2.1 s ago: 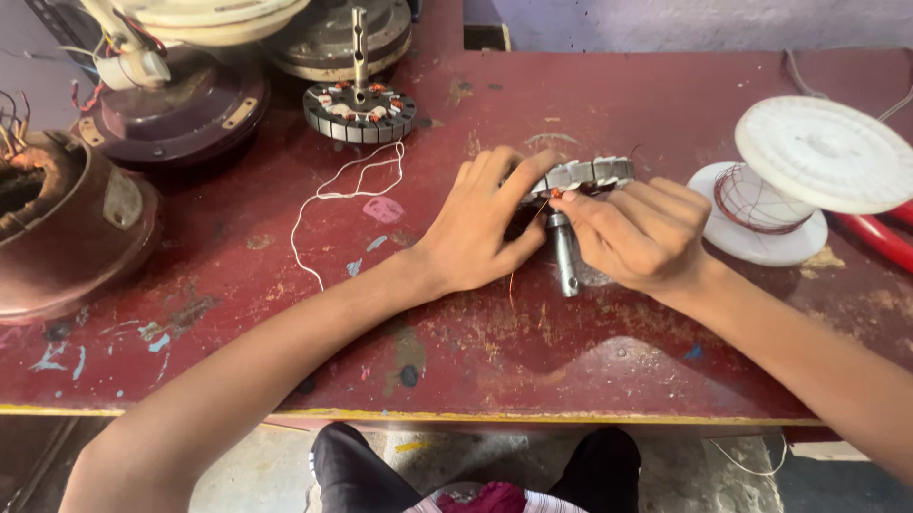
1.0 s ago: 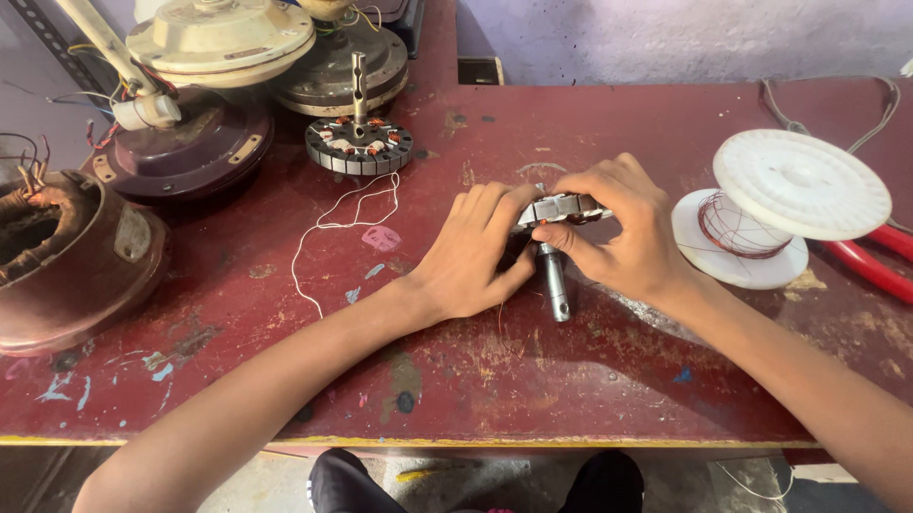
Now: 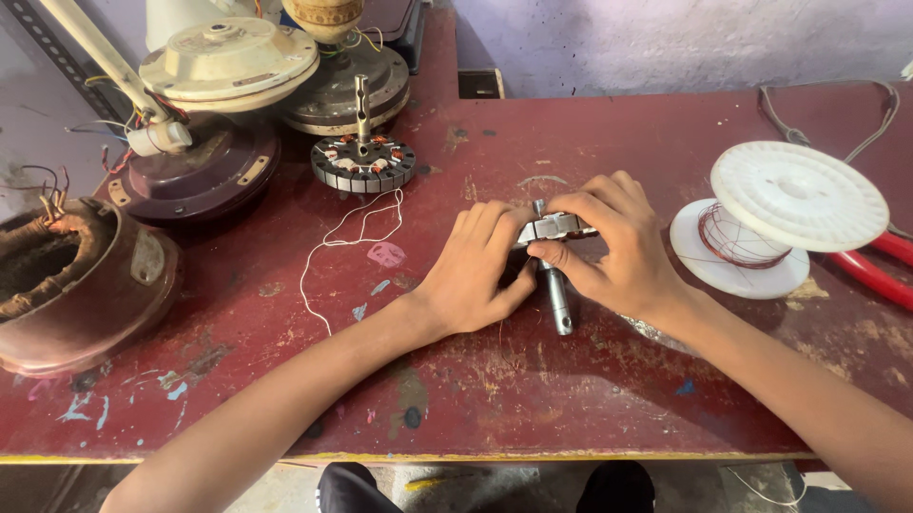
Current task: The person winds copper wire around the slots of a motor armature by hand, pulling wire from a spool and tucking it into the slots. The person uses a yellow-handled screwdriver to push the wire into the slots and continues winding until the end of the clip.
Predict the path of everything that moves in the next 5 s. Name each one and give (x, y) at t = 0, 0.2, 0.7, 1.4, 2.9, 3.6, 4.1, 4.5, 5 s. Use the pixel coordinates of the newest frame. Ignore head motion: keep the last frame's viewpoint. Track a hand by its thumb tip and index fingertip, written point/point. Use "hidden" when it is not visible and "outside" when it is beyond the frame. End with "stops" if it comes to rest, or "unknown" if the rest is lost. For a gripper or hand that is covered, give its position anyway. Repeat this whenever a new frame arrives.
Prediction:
motor armature with steel shaft: (549, 229) (548, 240) (547, 249) (550, 246) (557, 237) (551, 220) (554, 208) (551, 208) (547, 214)
strand of copper wire: hidden hidden hidden (523, 280) (601, 259) (519, 250) (560, 255) (581, 228) (598, 227)
left hand: (526, 273)/(535, 213) (527, 281)/(533, 221) (524, 290)/(530, 230) (503, 303)/(521, 228) (506, 289)/(524, 221) (502, 279)/(518, 199) (501, 270)/(521, 192) (499, 268)/(517, 193) (497, 274)/(514, 199)
right hand: (531, 253)/(551, 215) (531, 264)/(551, 226) (527, 267)/(557, 238) (537, 325)/(557, 315) (799, 165)/(804, 176) (520, 325)/(523, 299) (587, 229)/(613, 232) (803, 74)/(796, 84) (887, 86)/(861, 76)

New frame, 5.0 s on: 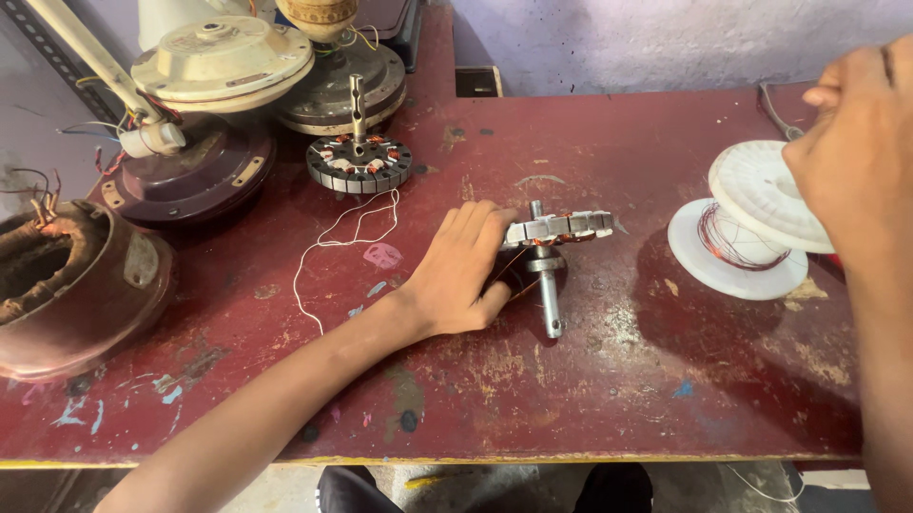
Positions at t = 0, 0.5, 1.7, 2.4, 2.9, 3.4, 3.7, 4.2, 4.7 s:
motor armature with steel shaft: (544, 232) (543, 239) (550, 246) (545, 251) (543, 249) (556, 252) (558, 253) (556, 264) (557, 272)
white spool of copper wire: (765, 225) (765, 225) (808, 241) (826, 245) (861, 262) stops
strand of copper wire: (592, 239) (527, 305) (581, 299) (588, 255) (595, 231) (608, 232) (627, 227) (577, 258) (572, 271)
left hand: (497, 288)/(513, 219) (494, 297)/(510, 226) (511, 298)/(512, 228) (546, 348)/(558, 318) (558, 341)/(545, 324) (567, 323)/(554, 311) (572, 327)/(560, 312) (564, 319)/(551, 308) (568, 334)/(556, 317)
right hand: (859, 114)/(835, 105) (577, 293)/(573, 290) (585, 291)/(638, 277) (598, 226)/(627, 216) (591, 232)/(618, 225) (652, 249)/(638, 227) (664, 241)/(651, 217) (604, 298)/(574, 267) (576, 292)/(567, 273)

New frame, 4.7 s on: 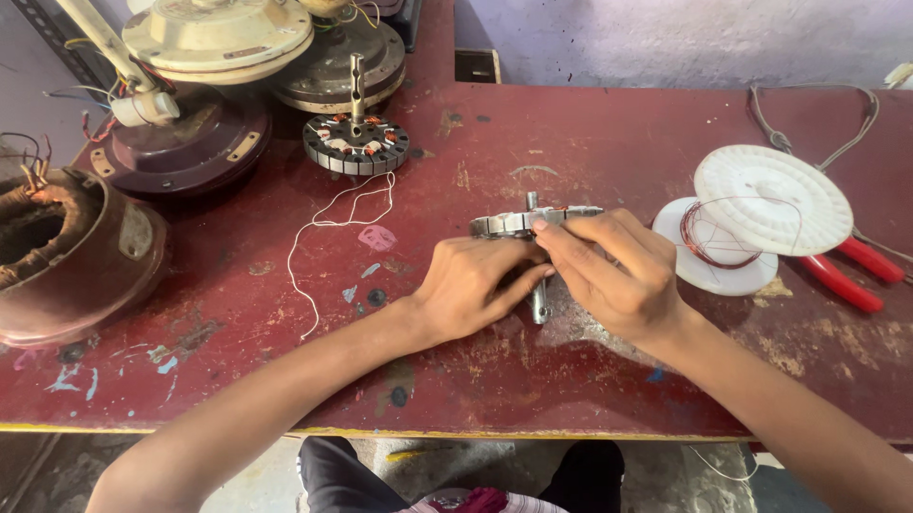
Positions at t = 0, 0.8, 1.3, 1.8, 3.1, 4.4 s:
white spool of copper wire: (746, 225) (746, 225) (746, 225) (780, 223) (765, 215) (807, 212)
strand of copper wire: (545, 221) (618, 205) (562, 324) (602, 278) (548, 282) (615, 238)
left hand: (542, 275)/(533, 262) (535, 298)/(535, 272) (542, 325)/(553, 265) (559, 321)/(537, 319) (584, 385)/(549, 369) (540, 296)/(564, 249)
right hand: (548, 239)/(540, 221) (638, 213)/(638, 205) (583, 358)/(605, 342) (626, 249)/(645, 262) (560, 287)/(560, 281) (643, 226)/(629, 231)

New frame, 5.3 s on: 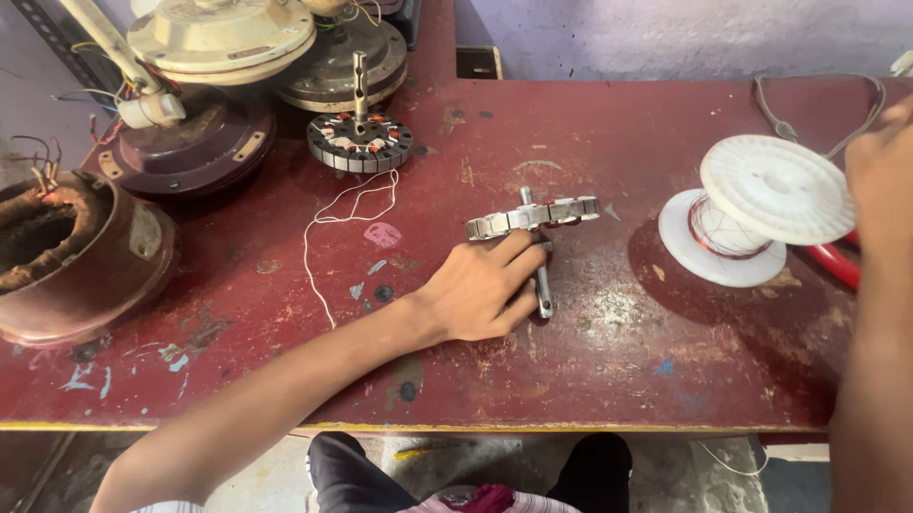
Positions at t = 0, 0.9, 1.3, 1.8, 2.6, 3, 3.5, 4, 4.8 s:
motor armature with steel shaft: (532, 219) (528, 213) (535, 209) (548, 204) stops
strand of copper wire: (685, 195) (565, 246) (563, 251) (576, 229) (600, 203) (611, 187) (602, 185) stops
left hand: (529, 290)/(537, 258) (531, 273)/(541, 248) (524, 270)/(544, 248) (543, 261)/(554, 222) (555, 291)/(576, 206) (544, 270)/(570, 202) (555, 278)/(580, 207) stops
right hand: (828, 125)/(815, 119) (577, 238)/(600, 252) (579, 242)/(601, 255) (588, 220)/(611, 225) (608, 206)/(620, 207) (623, 180)/(641, 197) (617, 194)/(621, 184) (606, 209)/(617, 170) (610, 193)/(615, 186)

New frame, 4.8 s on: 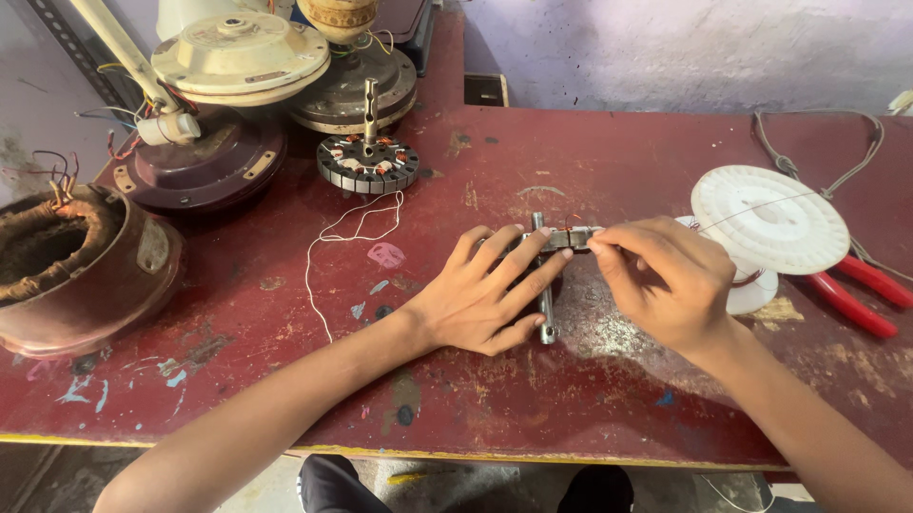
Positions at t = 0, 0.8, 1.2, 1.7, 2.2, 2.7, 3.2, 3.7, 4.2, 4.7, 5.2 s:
motor armature with steel shaft: (542, 244) (549, 242) (547, 239) (545, 230) (550, 224) (563, 247) (573, 224) (561, 223) stops
white spool of copper wire: (750, 242) (750, 242) (750, 242) (750, 242) (773, 211) (768, 180) (768, 180) (768, 180) (768, 180) (764, 207) (754, 202)
strand of copper wire: (586, 237) (577, 243) (570, 244) (594, 242) (593, 193) (600, 193) (608, 192) (569, 181) (562, 222) (555, 250) (539, 275)
left hand: (540, 316)/(563, 254) (532, 310)/(566, 251) (537, 284)/(569, 217) (523, 243)/(554, 208) (538, 227)/(562, 205) (568, 227)/(567, 198) (578, 242)/(585, 201) (563, 250)/(571, 204) (570, 249)/(571, 203) (530, 245)/(551, 204) (551, 237)/(550, 209)
right hand: (597, 241)/(601, 234) (599, 249)/(591, 250) (583, 251)/(599, 257) (601, 241)/(602, 242) (597, 181)/(593, 187) (577, 215)/(552, 209) (636, 186)/(653, 206) (585, 175)/(591, 188) (586, 240)/(600, 247) (601, 302)/(614, 291) (524, 305)/(542, 304)

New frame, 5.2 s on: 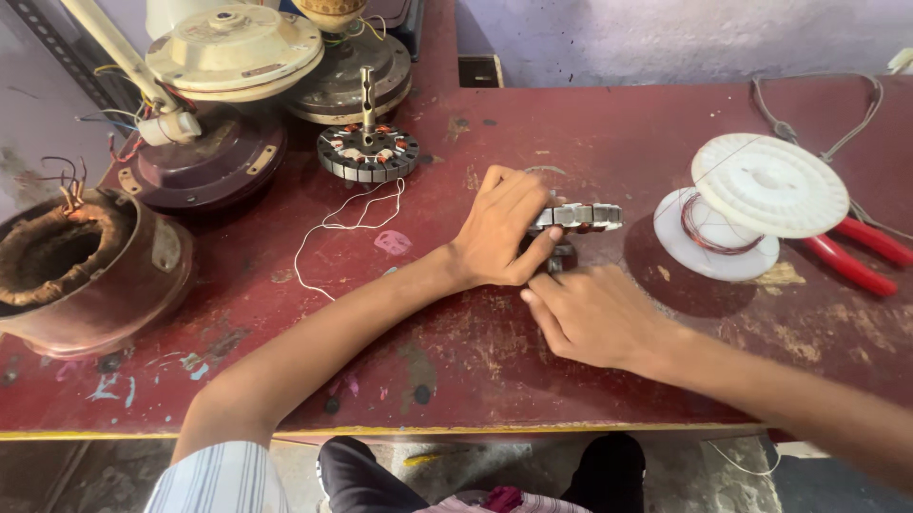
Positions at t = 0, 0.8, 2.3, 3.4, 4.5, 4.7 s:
strand of copper wire: (544, 271) (546, 276) (553, 263) (679, 191) (621, 179) (626, 176)
left hand: (554, 235)/(552, 208) (554, 242)/(541, 215) (547, 238)/(543, 208) (534, 230)/(535, 206) (526, 232)/(535, 202) (522, 232)/(535, 203)
right hand: (530, 300)/(547, 298) (534, 301)/(559, 316) (521, 302)/(542, 298) (736, 165)/(731, 173) (751, 197)/(765, 199) (761, 193)/(770, 197)

